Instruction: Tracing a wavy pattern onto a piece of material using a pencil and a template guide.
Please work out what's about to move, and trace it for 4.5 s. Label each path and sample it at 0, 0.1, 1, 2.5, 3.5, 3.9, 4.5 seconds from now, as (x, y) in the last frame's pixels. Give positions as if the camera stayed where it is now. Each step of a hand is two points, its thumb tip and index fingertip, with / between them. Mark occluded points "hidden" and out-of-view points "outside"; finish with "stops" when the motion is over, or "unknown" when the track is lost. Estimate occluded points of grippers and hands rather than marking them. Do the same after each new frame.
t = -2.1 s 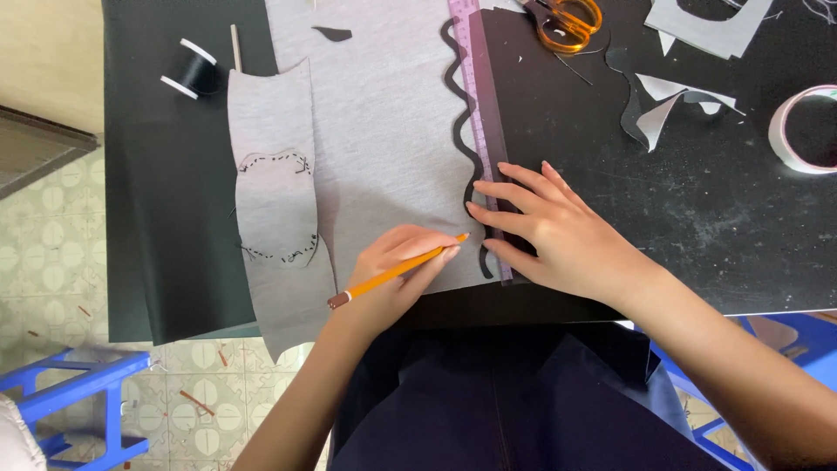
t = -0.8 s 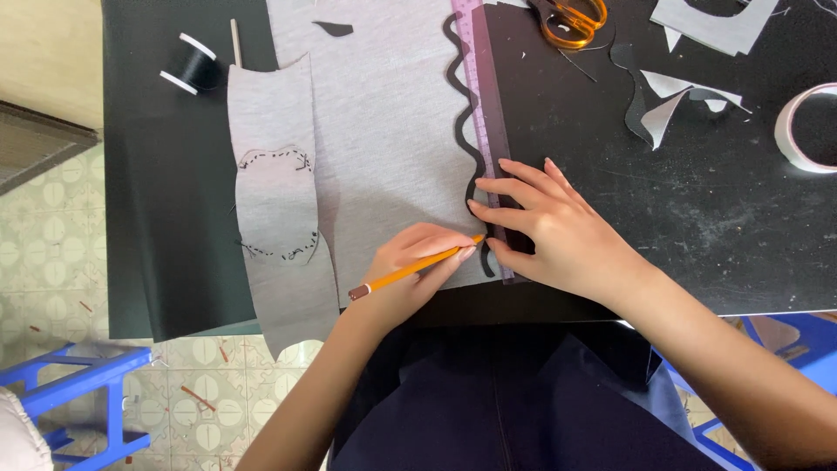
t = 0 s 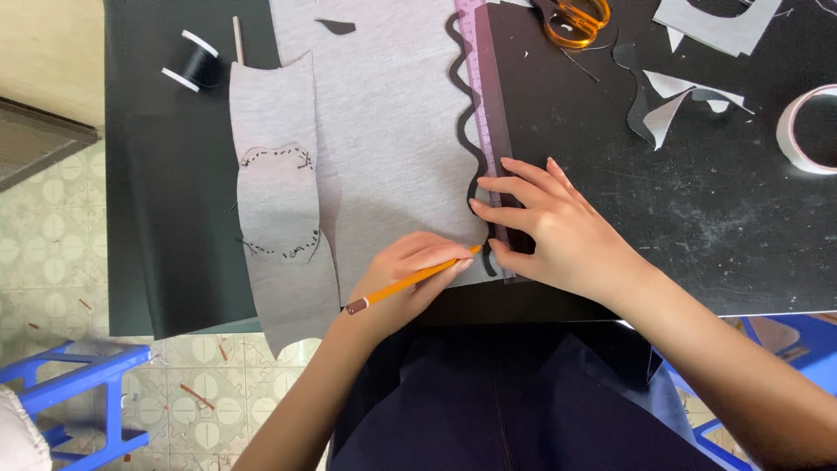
orange pencil: (413, 277) (414, 281) (417, 282) (421, 309) (420, 297) (416, 306) (412, 305)
left hand: (465, 266)/(469, 260) (464, 269)/(469, 264) (463, 266)/(470, 258) (468, 291)/(470, 282) (464, 277)/(472, 266) (461, 282)/(468, 272) (451, 273)/(461, 262)
right hand: (496, 240)/(473, 215) (495, 241)/(474, 215) (492, 251)/(473, 212) (491, 253)/(473, 213) (491, 262)/(472, 211) (490, 263)/(472, 211) (490, 248)/(469, 210)

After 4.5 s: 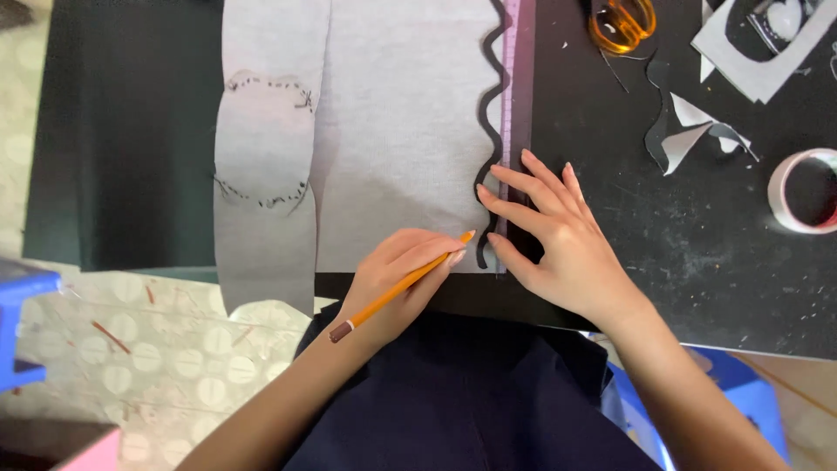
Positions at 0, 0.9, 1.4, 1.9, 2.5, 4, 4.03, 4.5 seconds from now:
orange pencil: (404, 284) (403, 282) (409, 299) (541, 353) (674, 312) (558, 179) (556, 179) (542, 178)
left hand: (453, 258)/(465, 248) (453, 257)/(461, 247) (455, 267)/(462, 248) (529, 286)/(545, 268) (572, 340)/(564, 265) (589, 287)/(548, 197) stops
right hand: (493, 239)/(480, 195) (487, 231)/(478, 195) (488, 285)/(511, 210) (537, 323)/(536, 305) (667, 315)/(680, 302) (518, 191)/(523, 189) (517, 192)/(522, 189) (505, 191)/(508, 194)

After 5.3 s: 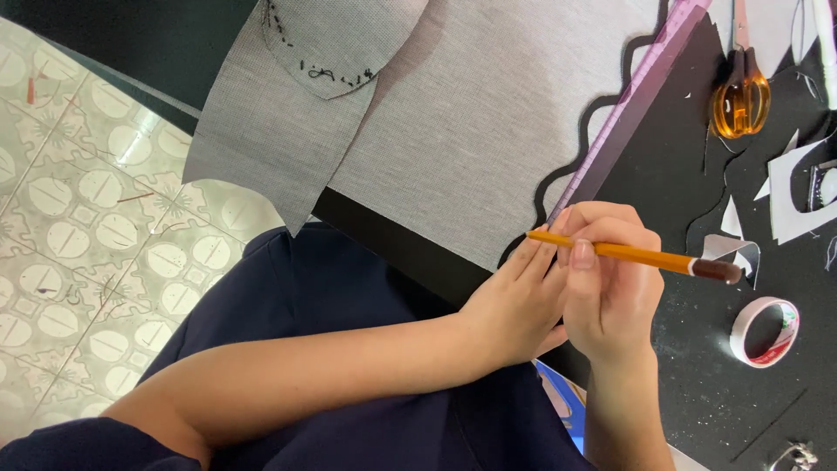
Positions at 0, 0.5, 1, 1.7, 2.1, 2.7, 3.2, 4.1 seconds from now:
orange pencil: (633, 254) (609, 290) (602, 311) (610, 283) (614, 249) (635, 215) (649, 198) (659, 199)
left hand: (574, 324)/(591, 244) (587, 296)/(601, 241) (585, 302)/(606, 248) (582, 316)/(600, 240) (577, 322)/(574, 264) (584, 326)/(578, 263) (579, 329)/(591, 242) (577, 330)/(590, 245)
right hand: (581, 240)/(575, 239) (559, 265)/(552, 271) (553, 286)/(545, 294) (556, 271)/(549, 287) (560, 245)/(548, 245) (585, 217)/(575, 211) (602, 202)/(600, 201) (616, 202)/(614, 202)

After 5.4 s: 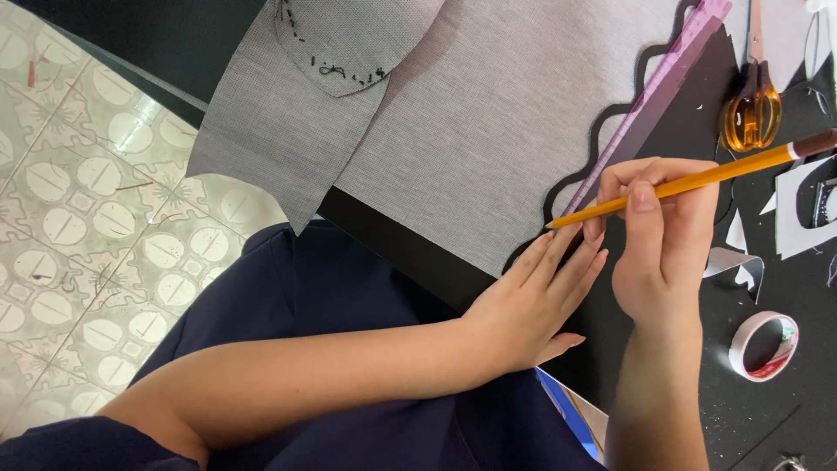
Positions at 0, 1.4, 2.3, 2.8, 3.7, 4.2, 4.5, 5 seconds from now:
orange pencil: (693, 182) (774, 338) (638, 333) (657, 341) (679, 378) (705, 422) (639, 382) (638, 360)
translucent pink ruler: (630, 137) (630, 137) (652, 171) (665, 186) (676, 192) (676, 202) stops
black wavy template strip: (594, 144) (594, 144) (596, 143) outside stops
left hand: (581, 338)/(605, 252) (612, 339)/(614, 266) (557, 241)/(604, 198) (499, 153)/(521, 91) (552, 428)/(638, 417) unknown
right hand: (642, 187)/(643, 189) (765, 341)/(739, 323) (591, 323)/(616, 351) (607, 320)/(621, 337) (658, 362)/(644, 362) (722, 444)/(725, 379) (643, 337)/(606, 335) (621, 296)/(575, 318)

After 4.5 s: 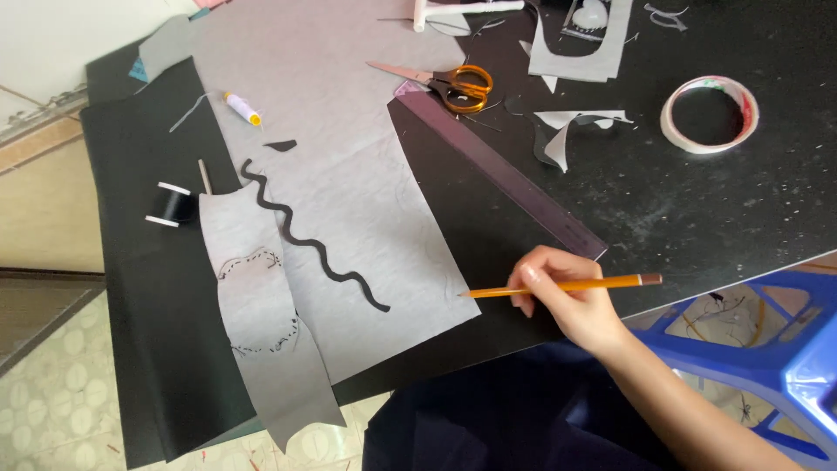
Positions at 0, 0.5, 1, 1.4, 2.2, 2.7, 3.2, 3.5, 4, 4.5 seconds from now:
orange pencil: (561, 287) (536, 279) (534, 279) (537, 283) (542, 281) (549, 276) (505, 221) (464, 168) (444, 96) (429, 98)
right hand: (521, 266)/(510, 287) (476, 267)/(484, 300) (472, 266)/(481, 298) (476, 273)/(484, 305) (481, 276)/(493, 309) (487, 265)/(495, 298) (480, 195)/(460, 198) (428, 156)/(426, 158) (404, 71)/(416, 92) (391, 75)/(401, 101)

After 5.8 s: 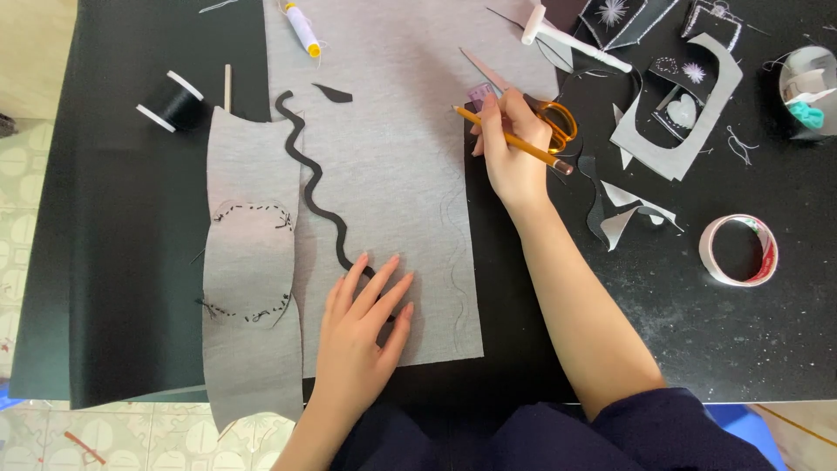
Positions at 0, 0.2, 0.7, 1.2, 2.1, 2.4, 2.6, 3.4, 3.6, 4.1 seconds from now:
orange pencil: (513, 139) (510, 140) (506, 142) (507, 144) (504, 142) (522, 105) (531, 96) (534, 95) (536, 94) (545, 126)
right hand: (489, 99)/(491, 130) (487, 100)/(489, 130) (484, 104)/(489, 133) (483, 105)/(486, 135) (475, 107)/(479, 139) (473, 87)/(475, 101) (466, 76)/(490, 111) (471, 81)/(494, 117) (475, 87)/(498, 119) (506, 86)/(507, 110)

